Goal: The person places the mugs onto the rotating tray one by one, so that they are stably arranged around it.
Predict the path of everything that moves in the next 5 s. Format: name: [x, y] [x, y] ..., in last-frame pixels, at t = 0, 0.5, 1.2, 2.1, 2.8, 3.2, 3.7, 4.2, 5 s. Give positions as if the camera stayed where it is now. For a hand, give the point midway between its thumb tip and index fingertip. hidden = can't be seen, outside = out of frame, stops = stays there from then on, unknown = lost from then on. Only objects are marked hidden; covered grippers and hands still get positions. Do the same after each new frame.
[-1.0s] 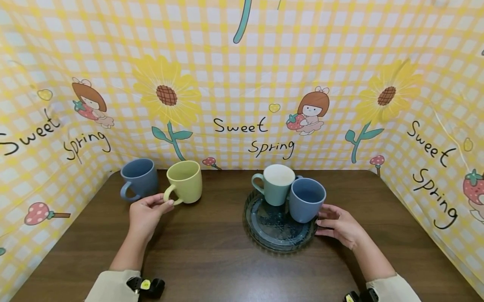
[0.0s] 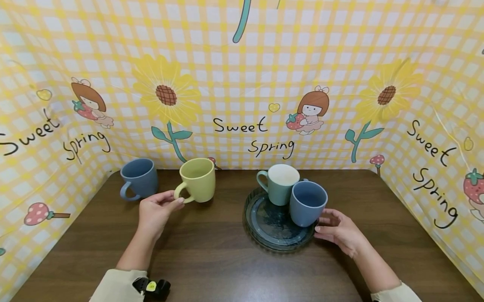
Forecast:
yellow-green mug: [197, 180] [207, 180] [220, 180] [240, 182] [254, 184] [258, 185] [263, 192] [264, 191] [268, 189]
blue mug: [308, 203] [308, 205] [308, 205] [308, 208] [308, 209] [308, 209] [308, 209] [308, 210] [305, 215]
teal mug with white interior: [282, 184] [284, 184] [284, 184] [287, 185] [288, 184] [289, 184] [291, 183] [295, 184] [300, 184]
left hand: [175, 195] [183, 195] [194, 194] [212, 193] [227, 195] [231, 197] [236, 204] [238, 206] [236, 196]

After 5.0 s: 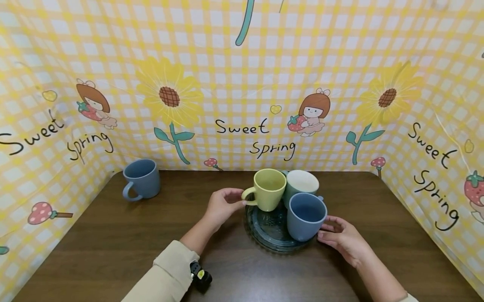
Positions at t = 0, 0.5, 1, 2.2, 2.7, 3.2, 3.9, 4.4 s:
left hand: [237, 197] [228, 195] [213, 196] [183, 200] [170, 200] [155, 198] [138, 195] [126, 191]

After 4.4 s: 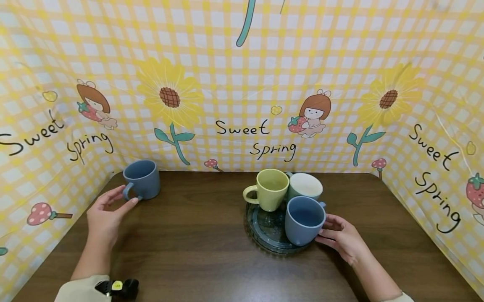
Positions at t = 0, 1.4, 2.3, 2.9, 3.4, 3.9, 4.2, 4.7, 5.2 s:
blue mug: [142, 180] [142, 180] [147, 184] [154, 184] [162, 185] [169, 186] [172, 186] [178, 187] [183, 188]
left hand: [126, 192] [125, 193] [128, 197] [134, 199] [141, 201] [148, 202] [150, 203] [156, 204] [161, 204]

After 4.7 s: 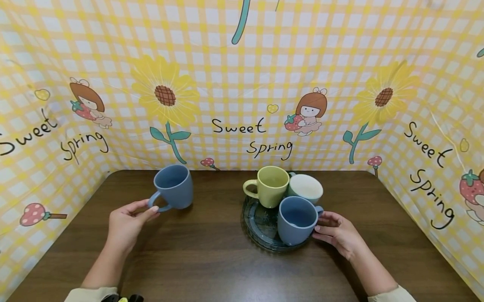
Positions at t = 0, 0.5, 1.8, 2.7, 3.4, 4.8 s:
yellow-green mug: [272, 186] [273, 186] [275, 184] [276, 184] [279, 184] [281, 182]
blue mug: [174, 186] [179, 187] [196, 189] [208, 189] [218, 189] [236, 186]
blue mug: [297, 221] [296, 221] [293, 221] [291, 222] [289, 221] [285, 221]
teal mug with white interior: [306, 190] [306, 191] [308, 193] [309, 195] [310, 197] [310, 200]
left hand: [152, 204] [157, 203] [173, 205] [183, 204] [191, 203] [209, 199]

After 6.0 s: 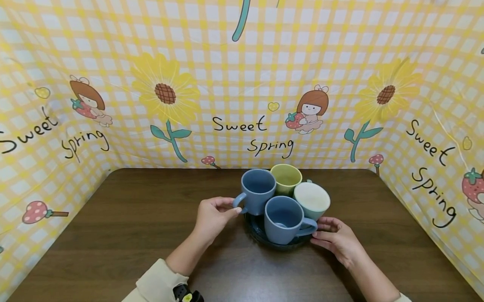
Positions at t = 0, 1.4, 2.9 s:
left hand: [231, 205] [235, 220] [162, 214]
right hand: [306, 225] [307, 227] [334, 216]

